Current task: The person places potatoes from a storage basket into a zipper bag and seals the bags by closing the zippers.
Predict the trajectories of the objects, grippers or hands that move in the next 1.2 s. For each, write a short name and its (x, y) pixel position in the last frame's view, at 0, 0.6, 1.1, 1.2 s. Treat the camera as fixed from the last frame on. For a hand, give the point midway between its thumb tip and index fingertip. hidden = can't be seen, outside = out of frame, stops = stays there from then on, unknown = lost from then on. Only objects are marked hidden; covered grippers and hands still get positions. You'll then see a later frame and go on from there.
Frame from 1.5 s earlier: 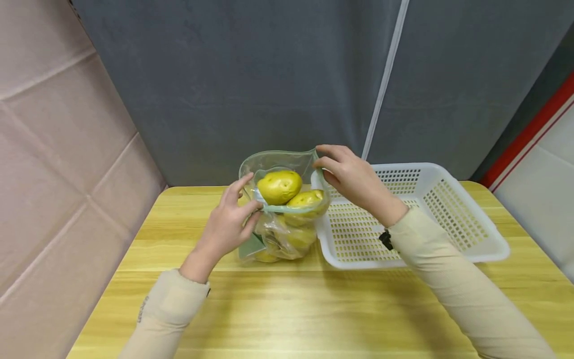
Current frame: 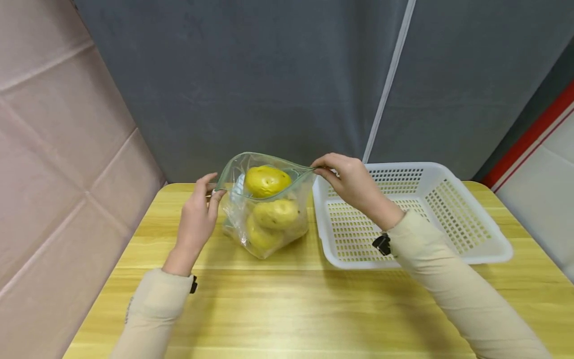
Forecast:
clear zipper bag of potatoes: (267, 206) (264, 203) (256, 199) (256, 197)
left hand: (219, 186) (205, 184) (182, 170) (178, 165)
right hand: (313, 171) (312, 170) (317, 165) (320, 161)

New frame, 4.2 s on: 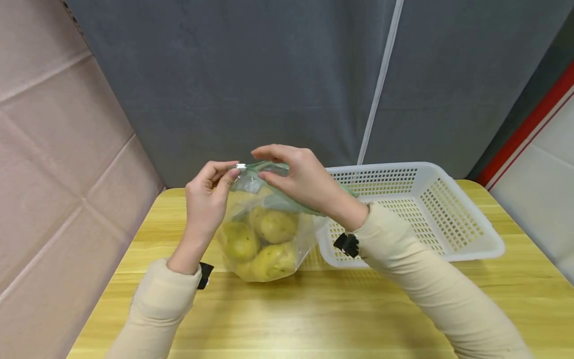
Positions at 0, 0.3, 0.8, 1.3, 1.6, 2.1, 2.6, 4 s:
left hand: (237, 168) (240, 170) (243, 173) (245, 176) (241, 174) (226, 166) (220, 163) (201, 161)
right hand: (253, 166) (251, 169) (250, 175) (249, 177) (252, 178) (256, 178) (254, 175) (276, 176)

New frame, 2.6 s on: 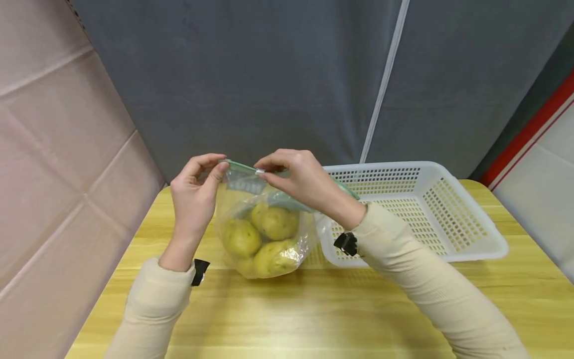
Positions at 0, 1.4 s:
left hand: (223, 160) (203, 158)
right hand: (256, 173) (278, 174)

